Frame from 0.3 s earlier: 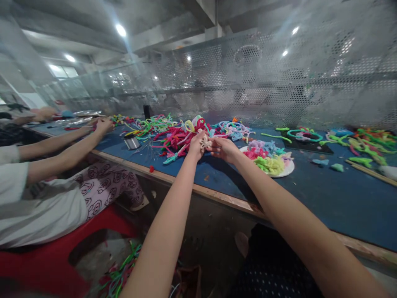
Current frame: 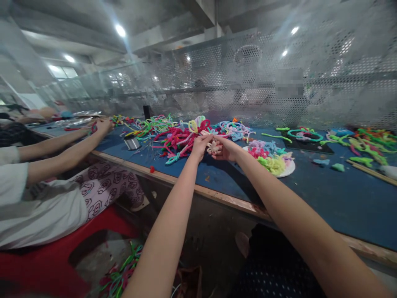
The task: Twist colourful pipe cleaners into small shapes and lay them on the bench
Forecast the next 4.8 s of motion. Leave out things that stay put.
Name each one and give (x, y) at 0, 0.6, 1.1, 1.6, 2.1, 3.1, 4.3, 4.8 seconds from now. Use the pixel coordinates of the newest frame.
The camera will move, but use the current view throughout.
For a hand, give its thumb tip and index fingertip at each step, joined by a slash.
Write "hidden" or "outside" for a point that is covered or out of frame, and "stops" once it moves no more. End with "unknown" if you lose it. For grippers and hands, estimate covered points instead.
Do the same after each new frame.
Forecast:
large pastel pipe cleaner flower with long stems: (198, 127) (198, 127) (199, 128) (197, 127) (198, 128) (201, 133) (196, 132) (192, 152)
small light blue pipe cleaner flower: hidden hidden hidden hidden hidden (194, 106) (222, 145) (221, 152)
left hand: (211, 133)/(213, 134) (216, 135)/(218, 137) (216, 136)/(218, 137) (216, 135)/(218, 136) (211, 133)/(213, 135) (216, 141)/(214, 139) (186, 112)/(184, 114) (207, 150)/(208, 162)
right hand: (213, 135)/(208, 143) (211, 145)/(211, 148) (217, 144)/(218, 145) (212, 148)/(211, 151) (209, 147)/(209, 149) (202, 118)/(200, 116) (213, 147)/(212, 149) (211, 155)/(211, 156)

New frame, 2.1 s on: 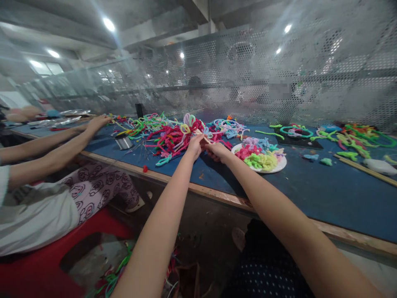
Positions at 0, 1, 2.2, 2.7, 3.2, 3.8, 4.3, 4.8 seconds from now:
large pastel pipe cleaner flower with long stems: (191, 127) (194, 131) (189, 131) (186, 151) (185, 139) (193, 143) (194, 140) (196, 137)
small light blue pipe cleaner flower: hidden (187, 105) (216, 144) (214, 151) (210, 154) (209, 158) (208, 162) (215, 166)
left hand: (205, 132)/(207, 133) (210, 140)/(208, 137) (178, 111)/(177, 113) (201, 149)/(202, 161) (203, 150)/(203, 153) (210, 154)/(209, 156) (207, 151)/(207, 155) (213, 154)/(213, 155)
right hand: (203, 146)/(203, 147) (195, 116)/(192, 115) (206, 145)/(205, 147) (205, 153)/(205, 155) (205, 159)/(205, 149) (206, 164)/(210, 163) (209, 161)/(210, 161) (208, 164)/(210, 167)

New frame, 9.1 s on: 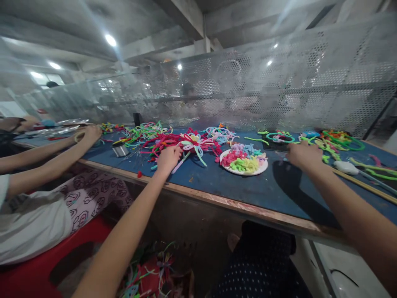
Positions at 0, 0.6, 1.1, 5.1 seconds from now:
small mint green pipe cleaner flower: (302, 164) (302, 164) (302, 164) (318, 135)
left hand: (184, 151)/(183, 152) (180, 148)/(180, 150) (195, 151)/(196, 154) unknown
right hand: (282, 147)/(284, 145) (188, 163)/(189, 158) (194, 157)/(195, 156) (316, 135)/(318, 143)

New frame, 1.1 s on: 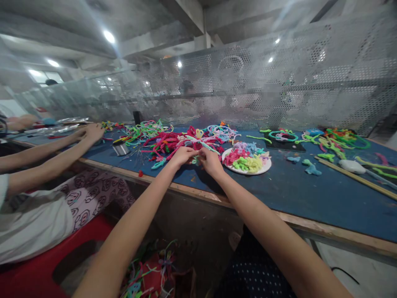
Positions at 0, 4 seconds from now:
large pastel pipe cleaner flower with long stems: (196, 144) (189, 139)
small mint green pipe cleaner flower: (306, 162) (325, 133)
right hand: (195, 156)/(196, 154) (322, 132)/(324, 141)

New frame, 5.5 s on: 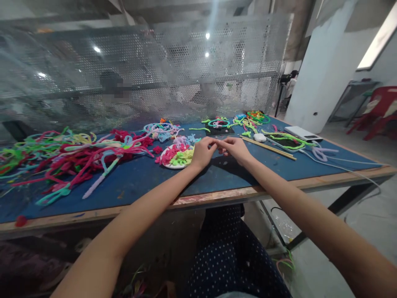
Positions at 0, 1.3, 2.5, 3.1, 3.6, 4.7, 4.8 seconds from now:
small mint green pipe cleaner flower: hidden (219, 141) (217, 141) (207, 142) (203, 139) hidden hidden
left hand: (218, 142)/(217, 145) (216, 141)/(216, 141) (217, 140)/(218, 143) (208, 136)/(211, 137) (205, 134)/(207, 136) (224, 156)/(223, 156) (222, 155)/(220, 156)
right hand: (215, 141)/(217, 147) (218, 142)/(219, 145) (216, 145)/(217, 148) (262, 124)/(267, 120) (250, 131)/(255, 125) (254, 119)/(254, 116) (270, 116)/(272, 113)

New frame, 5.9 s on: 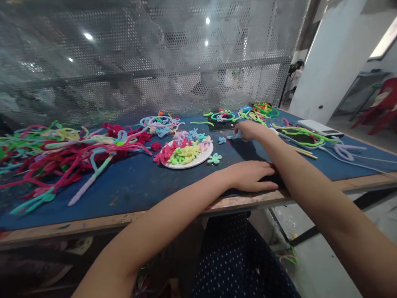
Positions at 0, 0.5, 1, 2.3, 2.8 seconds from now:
left hand: (281, 190)/(277, 179) (281, 189)/(275, 180) (280, 189)/(275, 180) (279, 292)/(288, 282) outside
right hand: (238, 135)/(237, 132) (229, 135)/(231, 133) (219, 133)/(221, 136) (325, 260)/(318, 278) unknown

